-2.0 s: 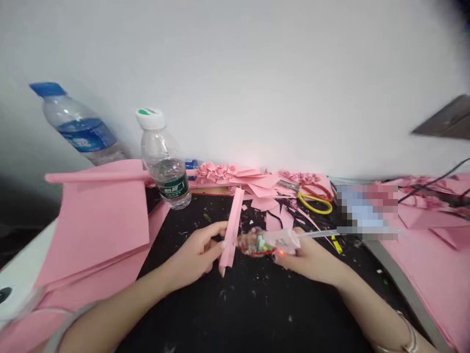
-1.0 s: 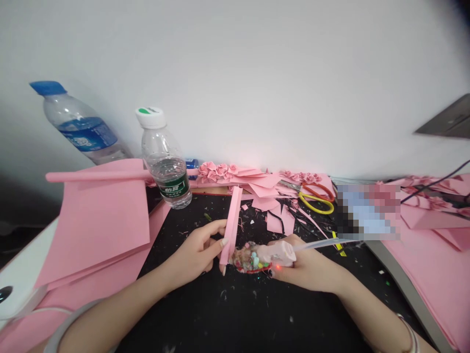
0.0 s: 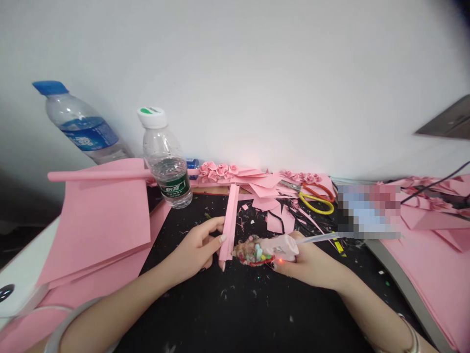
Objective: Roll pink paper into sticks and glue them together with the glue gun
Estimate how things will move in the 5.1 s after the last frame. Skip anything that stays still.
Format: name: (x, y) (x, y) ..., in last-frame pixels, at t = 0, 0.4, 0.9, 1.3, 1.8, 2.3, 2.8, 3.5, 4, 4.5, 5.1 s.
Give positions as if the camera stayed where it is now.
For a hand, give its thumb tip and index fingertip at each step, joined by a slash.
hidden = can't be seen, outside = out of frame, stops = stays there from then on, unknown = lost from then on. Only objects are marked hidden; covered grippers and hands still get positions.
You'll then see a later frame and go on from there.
short rolled pink paper stick: (230, 224) (230, 224) (230, 224) (230, 224) (230, 224) (230, 225) (230, 224) (224, 238) (197, 250) (210, 264) (220, 257)
hot glue gun: (269, 249) (269, 251) (269, 251) (269, 251) (270, 249) (271, 245) (276, 228) (261, 235) (260, 237) (283, 225) (298, 196)
left hand: (229, 235)/(235, 220) (229, 235)/(236, 221) (230, 235)/(236, 220) (230, 235)/(236, 219) (229, 235)/(236, 220) (230, 237)/(237, 222) (227, 235)/(235, 219) (207, 240)/(221, 241) (176, 247)/(189, 250) (193, 260)/(204, 272) (206, 254)/(218, 260)
right hand: (274, 262)/(280, 268) (273, 263)/(282, 268) (273, 264)/(283, 269) (273, 263)/(283, 268) (274, 261)/(282, 266) (273, 256)/(281, 261) (277, 239)/(277, 236) (283, 232)/(272, 218) (283, 246)/(270, 225) (305, 230)/(291, 216) (309, 204)/(304, 192)

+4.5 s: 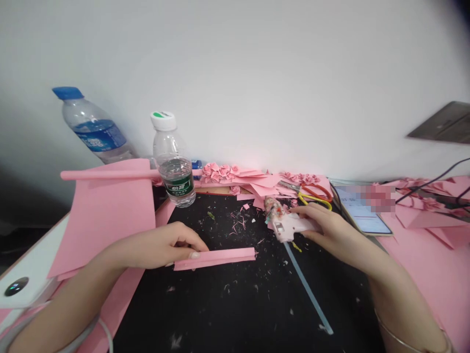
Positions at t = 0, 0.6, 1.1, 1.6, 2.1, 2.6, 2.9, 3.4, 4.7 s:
short rolled pink paper stick: (215, 258) (224, 252) (224, 249) (226, 246) (229, 248) stops
hot glue gun: (283, 223) (297, 195) (295, 199) stops
left hand: (199, 254)/(209, 265) (211, 249)/(222, 255) (211, 244)/(222, 253) (210, 240)/(221, 249) (213, 248)/(212, 261) (218, 258)/(213, 267) (218, 256)/(213, 268) stops
right hand: (305, 227)/(291, 213) (308, 204)/(303, 191) (263, 243)/(254, 242) (260, 240)/(251, 242) (260, 250)/(255, 255) (271, 245)/(260, 239) (272, 242)/(265, 242) (277, 235)/(268, 235) (284, 222)/(276, 223)

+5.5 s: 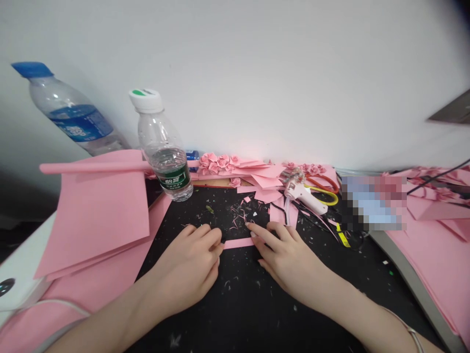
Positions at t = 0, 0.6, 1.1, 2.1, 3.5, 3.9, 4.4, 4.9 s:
short rolled pink paper stick: (231, 244) (238, 241) (237, 233) (241, 238) (249, 238) (245, 227) (243, 236) (243, 245)
left hand: (219, 253)/(219, 261) (229, 245)/(235, 249) (222, 238)/(231, 223) (225, 239)/(227, 236) (228, 239)/(231, 235) (222, 228)/(226, 223) (228, 241)/(227, 239) (228, 248)/(231, 251)
right hand: (261, 255)/(252, 238) (259, 242)/(252, 241) (271, 230)/(264, 234) (263, 245)/(253, 243) (266, 237)/(269, 246) (278, 220)/(265, 221) (266, 238)/(264, 246) (263, 247)/(261, 256)

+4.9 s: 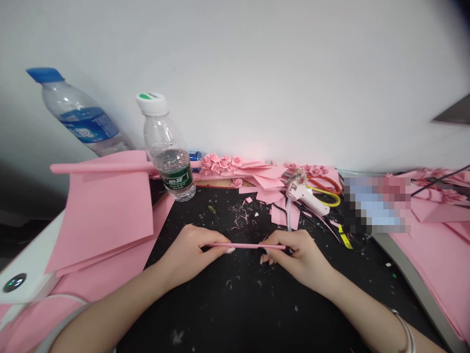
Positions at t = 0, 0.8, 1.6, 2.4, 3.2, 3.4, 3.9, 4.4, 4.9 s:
short rolled pink paper stick: (245, 245) (249, 257) (249, 235) (249, 229) (245, 225) (244, 221) (237, 223) stops
small pink paper piece: (267, 172) (267, 172) (267, 172) (267, 172) (267, 172) (267, 172) (263, 163) (264, 161) (256, 139)
left hand: (230, 247)/(234, 251) (236, 258)/(228, 273) (228, 236)/(226, 255) (221, 228)/(230, 236) (217, 217)/(210, 238) (215, 216)/(204, 239) (219, 220)/(204, 241) stops
right hand: (265, 248)/(263, 257) (260, 257)/(255, 261) (277, 230)/(274, 246) (283, 223)/(280, 243) (281, 224)/(274, 227) (287, 218)/(279, 216) (279, 162)/(275, 159) (263, 168)/(255, 170) (287, 136)/(280, 144)

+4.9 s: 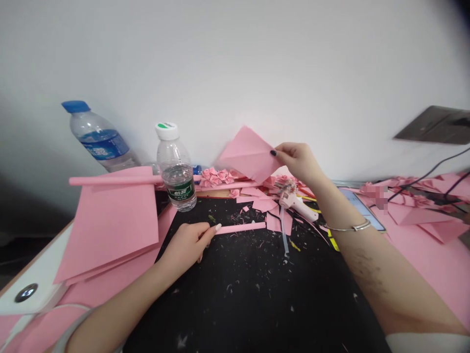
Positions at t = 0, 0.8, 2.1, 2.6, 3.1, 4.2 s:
small pink paper piece: (250, 155) (256, 165) (262, 171) stops
large folded pink paper sheet: (114, 222) (114, 222) hidden (140, 231) (269, 279) (250, 269)
right hand: (275, 152)/(270, 159) (282, 160)/(271, 162) unknown

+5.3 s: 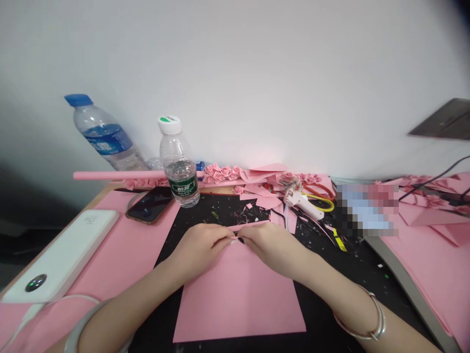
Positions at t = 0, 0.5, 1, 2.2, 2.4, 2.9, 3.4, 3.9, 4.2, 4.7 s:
large folded pink paper sheet: (240, 286) (285, 279) (259, 270) (271, 273) (264, 276) (250, 282) (244, 276) (239, 280) (230, 275) (244, 277)
left hand: (231, 239)/(238, 242) (218, 229)/(230, 213) (223, 228)/(225, 232) (220, 236)/(230, 233) (222, 228)/(233, 228) (228, 239)/(233, 237) (242, 231)/(243, 242) (235, 234)/(243, 244) (225, 231)/(232, 240) (245, 231)/(249, 241)
right hand: (248, 238)/(243, 244) (286, 221)/(286, 234) (292, 213)/(280, 225) (308, 211)/(299, 226) (291, 223)/(288, 223) (274, 243)/(273, 246) (255, 231)/(247, 240) (273, 233)/(275, 248) (305, 224)/(301, 234) (279, 231)/(278, 240)

